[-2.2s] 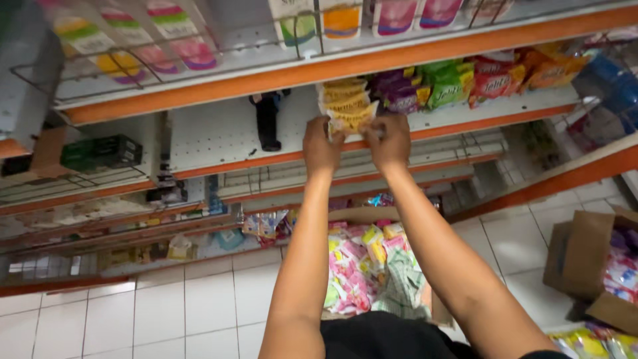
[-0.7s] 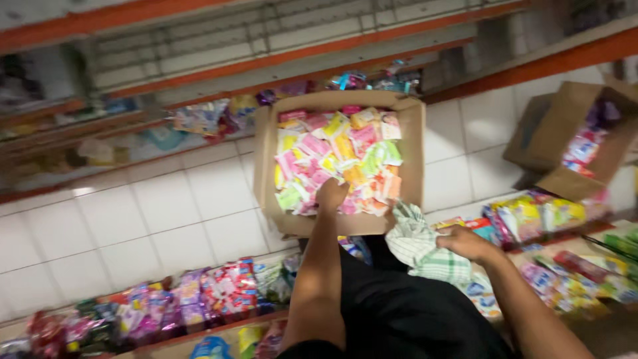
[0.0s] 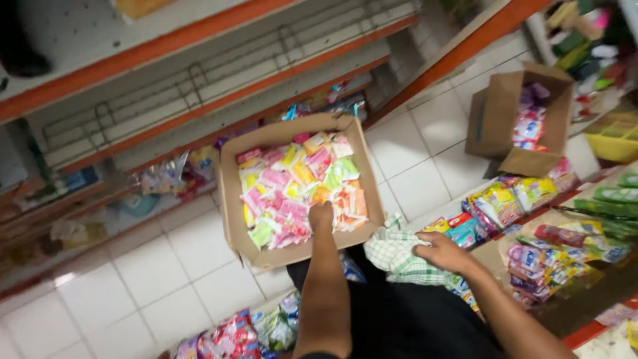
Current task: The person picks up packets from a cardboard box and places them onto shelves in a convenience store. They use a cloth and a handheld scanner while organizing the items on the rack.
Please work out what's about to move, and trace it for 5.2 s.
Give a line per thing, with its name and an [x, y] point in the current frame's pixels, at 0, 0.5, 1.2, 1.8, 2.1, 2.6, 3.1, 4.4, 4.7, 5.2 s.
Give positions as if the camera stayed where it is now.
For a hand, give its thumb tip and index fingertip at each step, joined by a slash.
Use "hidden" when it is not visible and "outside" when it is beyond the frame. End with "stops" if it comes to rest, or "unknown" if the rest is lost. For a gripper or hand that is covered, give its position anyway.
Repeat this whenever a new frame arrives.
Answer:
green and white checked cloth: [402, 254] [329, 228] [350, 226] [312, 206] stops
yellow Harmony soap packet: [320, 194] [319, 207] [316, 243] [269, 81] outside outside outside outside outside outside
left hand: [329, 197]/[325, 203] [325, 237]/[330, 231] [303, 256]/[304, 242] [271, 138]/[271, 150] [176, 72]/[174, 71] outside outside outside outside outside
right hand: [414, 248]/[408, 243] [323, 213]/[331, 190] [346, 192]/[344, 183] [291, 110]/[290, 86] [226, 14]/outside outside outside outside outside outside

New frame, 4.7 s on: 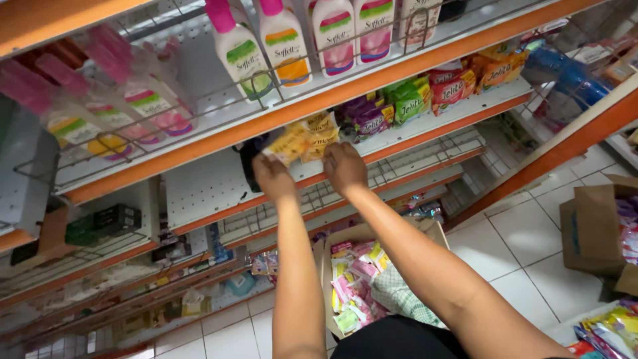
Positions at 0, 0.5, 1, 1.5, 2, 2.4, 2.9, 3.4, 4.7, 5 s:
green and white checked cloth: [404, 296] [404, 296] [404, 296] [402, 298] [417, 318] [492, 344] [486, 334] [428, 316] [438, 345] [444, 286]
yellow Harmony soap packet: [287, 146] [319, 155] [324, 157] stops
yellow Harmony soap packet: hidden hidden hidden [381, 266] [381, 266] [381, 266] [388, 267] hidden hidden [437, 351]
left hand: [271, 154]/[269, 149] [303, 155]/[288, 145] [316, 170]/[289, 158] [374, 310]/[366, 304] [373, 296]/[372, 301] [390, 275]/[386, 285] [398, 277]/[392, 281] [445, 337]/[441, 337] [420, 328]/[432, 312] [413, 328]/[425, 312]
right hand: [328, 160]/[328, 153] [333, 157]/[339, 141] [350, 194]/[357, 181] [412, 319]/[409, 313] [431, 317]/[445, 319] [516, 335]/[522, 334] [506, 326]/[512, 323] [430, 307]/[428, 292] [439, 330]/[430, 312] [457, 281]/[457, 262]

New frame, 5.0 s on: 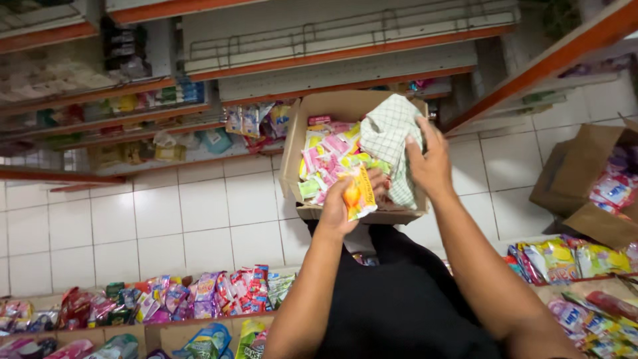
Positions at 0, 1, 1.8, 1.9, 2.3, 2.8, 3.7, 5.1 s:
black handheld barcode scanner: outside outside outside outside outside outside [256, 124] [226, 45]
yellow Harmony soap packet: [359, 193] outside outside stops
left hand: [347, 176]/[367, 168] outside outside outside outside outside [279, 157]/[279, 148] [190, 178]/[194, 181]
right hand: [409, 141]/[419, 122] outside outside [354, 65]/[360, 64] [349, 185]/[352, 184] [328, 168]/[333, 179] [287, 142]/[286, 139] [230, 71]/[251, 51]

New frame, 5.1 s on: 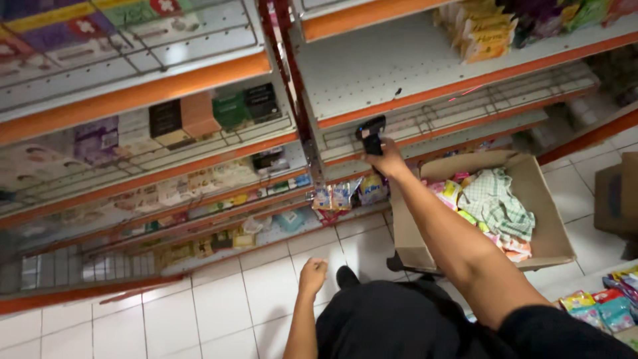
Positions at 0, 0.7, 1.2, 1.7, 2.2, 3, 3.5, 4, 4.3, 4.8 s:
green and white checked cloth: [496, 203] [496, 203] [496, 203] [496, 203] [496, 203] [496, 203] [496, 203] [485, 191] [485, 185] [458, 230]
black handheld barcode scanner: [372, 137] [356, 131] [348, 129] stops
pink soap packet: hidden hidden hidden hidden hidden hidden [444, 247] [430, 222] [420, 233] [441, 208]
left hand: [326, 261]/[327, 263] [290, 305]/[294, 309] [294, 311]/[298, 315] [314, 292]/[315, 296] [334, 276]/[332, 282] [384, 291]/[382, 295] [445, 247]/[438, 244] [446, 219]/[441, 217] [428, 218]/[426, 221] [453, 206]/[459, 207]
right hand: [366, 157]/[379, 139] [346, 114]/[350, 107] [337, 130]/[343, 119] [383, 161]/[385, 159] [443, 245]/[446, 246] [463, 250]/[475, 242] [454, 245]/[453, 245] [485, 221]/[490, 214] [487, 210]/[496, 209] [481, 208]/[487, 193]

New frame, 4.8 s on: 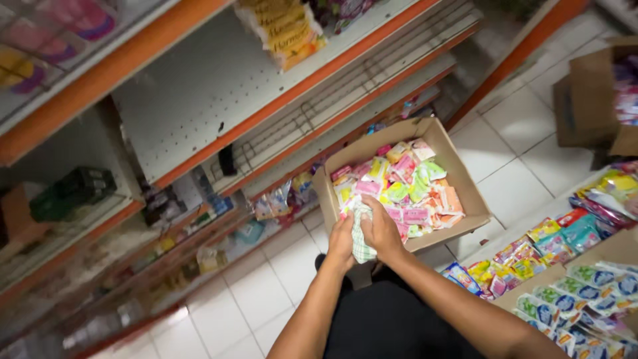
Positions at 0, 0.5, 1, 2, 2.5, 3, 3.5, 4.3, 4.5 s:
green and white checked cloth: [363, 231] [345, 229] [378, 229] [378, 229] [373, 227] [388, 228] [460, 255] [380, 166] [374, 183]
pink soap packet: [348, 209] [306, 208] [285, 159] [239, 68] stops
left hand: [349, 211]/[359, 207] [288, 210]/[303, 197] [262, 163]/[274, 153] [243, 94]/[226, 74] [336, 217]/[325, 209] [372, 216]/[370, 216] [389, 195]/[363, 181] [372, 189]/[379, 180] [367, 190]/[374, 183]
right hand: [364, 214]/[366, 196] [333, 217]/[338, 201] [291, 169]/[294, 144] [255, 112]/[244, 84] [381, 210]/[382, 203] [407, 224]/[412, 217] [505, 263]/[501, 263] [379, 189]/[379, 175] [374, 174]/[376, 171]

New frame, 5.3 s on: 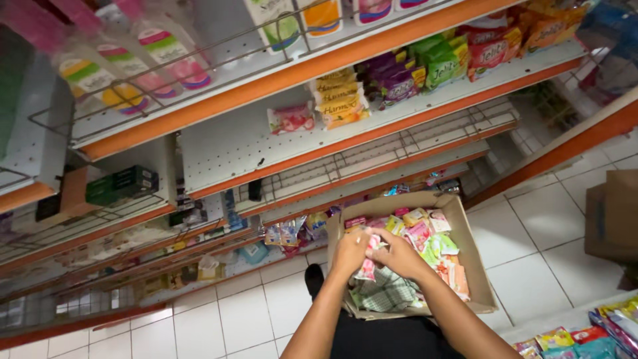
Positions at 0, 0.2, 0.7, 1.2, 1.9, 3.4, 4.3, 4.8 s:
green and white checked cloth: [387, 292] [387, 292] [387, 292] [387, 292] [377, 267] [425, 272] [376, 305] [366, 288]
pink soap packet: [370, 255] [352, 246] [295, 127] [293, 115] [294, 122] stops
pink soap packet: hidden hidden hidden hidden hidden [373, 262] [353, 254] [339, 248]
left hand: [367, 231]/[363, 238] [349, 215]/[347, 217] [285, 144]/[278, 122] [298, 132]/[283, 102] [315, 210]/[305, 199] [361, 261]/[361, 265] [363, 285]/[381, 267] [314, 234]/[340, 225]
right hand: [371, 253]/[367, 236] [361, 238]/[360, 235] [319, 140]/[320, 137] [303, 147]/[303, 125] [386, 269]/[392, 262] [447, 305]/[445, 292] [383, 289]/[376, 269] [391, 272]/[392, 256]

